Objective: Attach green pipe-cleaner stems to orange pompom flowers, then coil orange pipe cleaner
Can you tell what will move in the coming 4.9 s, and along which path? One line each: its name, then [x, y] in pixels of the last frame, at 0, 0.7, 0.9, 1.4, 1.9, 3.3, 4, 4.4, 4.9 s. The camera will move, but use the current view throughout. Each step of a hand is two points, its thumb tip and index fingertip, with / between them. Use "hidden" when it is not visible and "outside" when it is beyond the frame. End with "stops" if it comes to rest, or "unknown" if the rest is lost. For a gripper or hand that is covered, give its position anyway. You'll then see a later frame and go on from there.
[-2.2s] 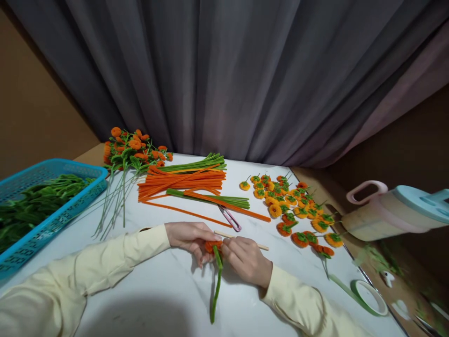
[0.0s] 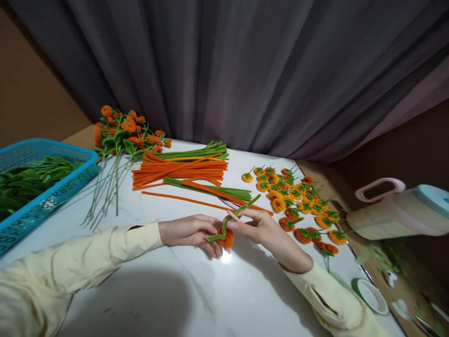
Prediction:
orange pompom flower with green pipe-cleaner stem: [224, 237] [229, 228] [228, 229] [227, 230] [220, 218] [217, 226] [222, 219] [220, 221] [205, 234]
thin wooden stick: [244, 227] [244, 221] [244, 221] [247, 230] [247, 237] [243, 243] [246, 239] [248, 244] [252, 294]
left hand: [222, 233]/[229, 236] [225, 236]/[226, 237] [224, 237]/[225, 240] [224, 226]/[233, 224] [227, 224]/[231, 215] [220, 214]/[227, 226] [223, 220]/[227, 223] [223, 216]/[220, 225] [211, 233]/[210, 239]
right hand: [230, 219]/[229, 223] [234, 210]/[235, 219] [233, 211]/[234, 219] [233, 213]/[235, 222] [231, 215]/[233, 233] [245, 246]/[214, 224] [233, 227]/[237, 243] [231, 227]/[236, 244] [226, 254]/[225, 241]

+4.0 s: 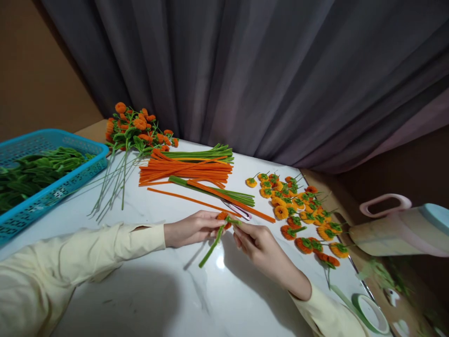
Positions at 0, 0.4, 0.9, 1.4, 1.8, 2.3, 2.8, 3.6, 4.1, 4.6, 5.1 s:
orange pompom flower with green pipe-cleaner stem: [225, 221] [224, 223] [209, 235] [203, 262] [201, 276] [200, 285] [211, 279] [206, 287] [207, 291] [204, 283] [206, 282]
thin wooden stick: [249, 243] [250, 248] [253, 295] [246, 276] stops
left hand: [227, 222]/[230, 226] [227, 218]/[224, 228] [214, 234]/[213, 240] [201, 250]/[210, 266] [203, 265]/[196, 271] [209, 286]/[186, 293] [214, 283]/[212, 294] [212, 291]/[212, 265] [212, 296]/[208, 276] [208, 292]/[206, 283] [208, 265]/[222, 274]
right hand: [236, 230]/[240, 246] [234, 230]/[239, 247] [229, 256]/[227, 243] [231, 259]/[221, 251] [216, 293]/[206, 275] [213, 297]/[208, 279] [224, 301]/[217, 272] [224, 301]/[212, 284] [224, 297]/[212, 285] [216, 292]/[215, 295] [223, 319]/[210, 289]

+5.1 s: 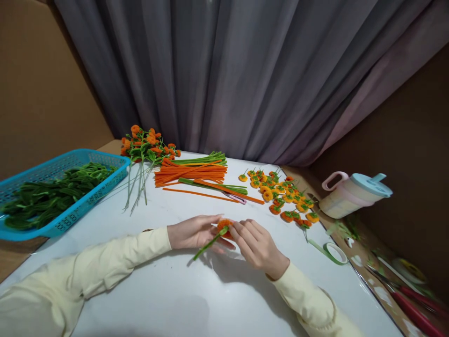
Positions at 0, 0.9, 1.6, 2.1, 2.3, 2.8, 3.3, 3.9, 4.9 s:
orange pompom flower with green pipe-cleaner stem: [224, 227] [218, 228] [219, 230] [219, 228] [218, 230] [219, 239] [220, 238] [226, 230] [224, 223]
left hand: [223, 216]/[232, 226] [222, 212]/[221, 224] [220, 214]/[219, 224] [223, 215]/[221, 224] [224, 223]/[224, 229] [222, 232]/[224, 236] [225, 228]/[224, 237] [227, 226]/[227, 224] [222, 220]/[227, 218]
right hand: [237, 240]/[227, 231] [234, 226]/[224, 230] [228, 228]/[219, 232] [222, 224]/[225, 227] [227, 224]/[226, 227] [231, 243]/[224, 240] [228, 244]/[222, 241] [236, 227]/[229, 224] [237, 226]/[240, 209]

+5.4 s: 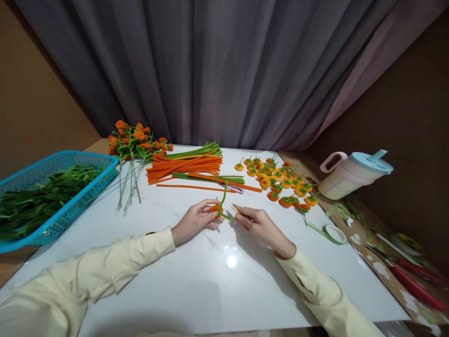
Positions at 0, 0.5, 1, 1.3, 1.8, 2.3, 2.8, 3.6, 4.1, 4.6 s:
orange pompom flower with green pipe-cleaner stem: [217, 211] [218, 217] [218, 218] [219, 219] [219, 219] [218, 215] [217, 211] [220, 224] stops
thin wooden stick: [253, 227] [247, 237] [247, 239] [247, 238] [246, 238] [245, 239] [249, 241] [249, 218] stops
left hand: [221, 212]/[220, 204] [225, 222]/[221, 212] [225, 219]/[220, 207] [225, 220]/[222, 208] [222, 219]/[226, 213] [221, 217]/[226, 208] [220, 214]/[223, 200] [223, 226]/[230, 217] [225, 228]/[224, 217] [223, 223]/[224, 215]
right hand: [237, 215]/[228, 214] [224, 221]/[215, 220] [225, 221]/[217, 213] [224, 221]/[217, 213] [226, 221]/[219, 229] [233, 227]/[216, 211] [226, 216]/[219, 213] [233, 221]/[229, 226] [227, 224]/[232, 231] [235, 227]/[223, 224]

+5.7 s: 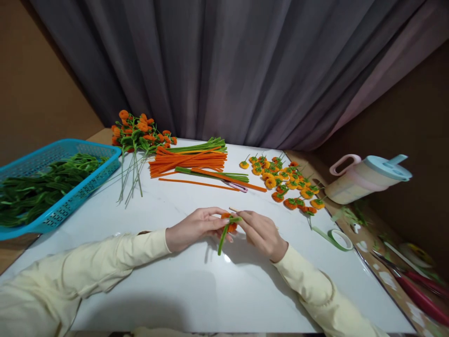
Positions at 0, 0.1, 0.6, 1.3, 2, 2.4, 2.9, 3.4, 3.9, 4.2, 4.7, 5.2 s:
orange pompom flower with green pipe-cleaner stem: [229, 223] [228, 222] [228, 232] [226, 219] [226, 222] [225, 222] [221, 224] [221, 217] [226, 215] [225, 216] [231, 213] [223, 210]
left hand: [230, 221]/[235, 220] [231, 221]/[234, 219] [232, 225]/[235, 231] [228, 218]/[233, 211] [230, 222]/[226, 216] [228, 224]/[227, 220] [225, 217]/[227, 214] [226, 207]/[227, 216] [228, 215]/[229, 223] [230, 219]/[230, 234] [226, 208]/[222, 215] [227, 206]/[216, 214]
right hand: [244, 231]/[228, 222] [244, 223]/[230, 218] [237, 226]/[233, 230] [232, 229]/[233, 227] [230, 228]/[232, 233] [232, 228]/[234, 234] [231, 220]/[231, 221] [235, 218]/[224, 217] [240, 224]/[230, 218] [243, 230]/[231, 223] [236, 223]/[232, 224] [225, 219]/[227, 215]

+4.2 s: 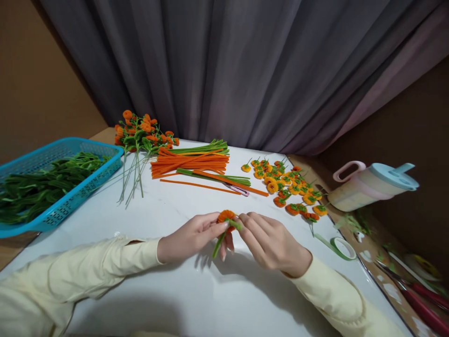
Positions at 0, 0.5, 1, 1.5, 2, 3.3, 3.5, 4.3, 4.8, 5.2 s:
orange pompom flower with green pipe-cleaner stem: [227, 221] [234, 218] [225, 214] [222, 212] [225, 205] [232, 206] [231, 212] [229, 218] stops
left hand: [233, 224]/[232, 239] [228, 212]/[224, 219] [229, 210]/[218, 218] [228, 210]/[220, 223] [229, 204]/[224, 210] [235, 199]/[236, 204] [233, 206]/[238, 207] [231, 212]/[232, 212] [232, 220]/[232, 217] [233, 225]/[234, 218]
right hand: [245, 236]/[233, 228] [238, 228]/[234, 229] [227, 223]/[229, 219] [228, 219]/[227, 215] [238, 217]/[229, 207] [239, 215]/[231, 207] [244, 215]/[234, 210] [231, 224]/[234, 226] [233, 224]/[237, 226] [235, 228]/[238, 230]

